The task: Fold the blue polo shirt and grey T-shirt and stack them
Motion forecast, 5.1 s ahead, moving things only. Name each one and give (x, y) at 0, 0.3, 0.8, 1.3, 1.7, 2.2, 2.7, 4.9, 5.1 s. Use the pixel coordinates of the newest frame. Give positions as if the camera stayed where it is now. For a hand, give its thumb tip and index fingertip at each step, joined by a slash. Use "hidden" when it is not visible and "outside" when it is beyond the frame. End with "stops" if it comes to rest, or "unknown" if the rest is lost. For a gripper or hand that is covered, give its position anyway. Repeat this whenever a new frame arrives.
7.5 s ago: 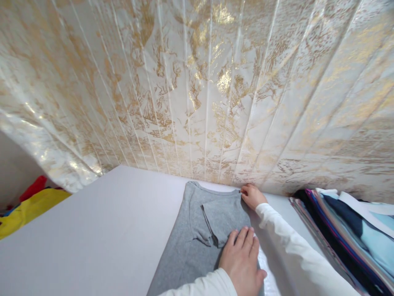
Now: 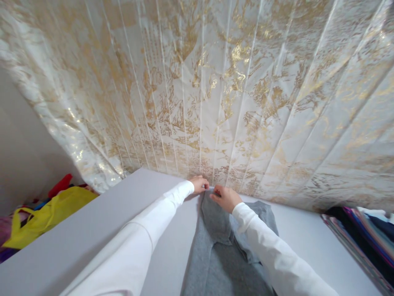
grey T-shirt: (229, 259) (227, 259) (231, 262) (231, 269) (232, 276) (231, 274) (235, 272) outside outside
left hand: (208, 190)/(209, 185) (210, 191)/(210, 187) (215, 191)/(215, 186) (222, 227)/(225, 213) (225, 242)/(228, 240) (233, 232)/(241, 225) (237, 269)/(236, 247) unknown
right hand: (211, 196)/(213, 195) (229, 215)/(224, 204) (238, 215)/(238, 210) (248, 219)/(242, 212) (244, 215)/(240, 211) (258, 270)/(246, 262) (249, 236)/(232, 222) outside (200, 282)/(192, 252)

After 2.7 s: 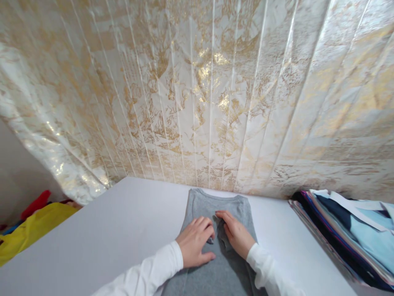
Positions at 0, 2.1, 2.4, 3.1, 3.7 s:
grey T-shirt: (215, 259) outside outside outside outside
right hand: (228, 227)/(214, 216) outside (183, 270)/(176, 246) (194, 261)/(188, 243) (203, 250)/(194, 258)

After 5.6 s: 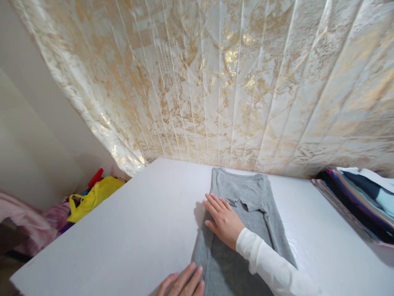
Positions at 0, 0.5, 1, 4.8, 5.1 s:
right hand: (209, 222)/(202, 204) (203, 209)/(199, 211) (204, 202)/(202, 203) (221, 221)/(215, 226) (224, 204)/(214, 203)

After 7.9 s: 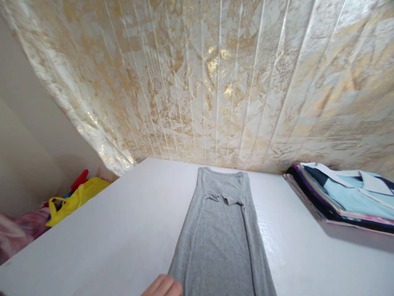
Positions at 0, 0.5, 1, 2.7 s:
grey T-shirt: hidden hidden (222, 225) (221, 203)

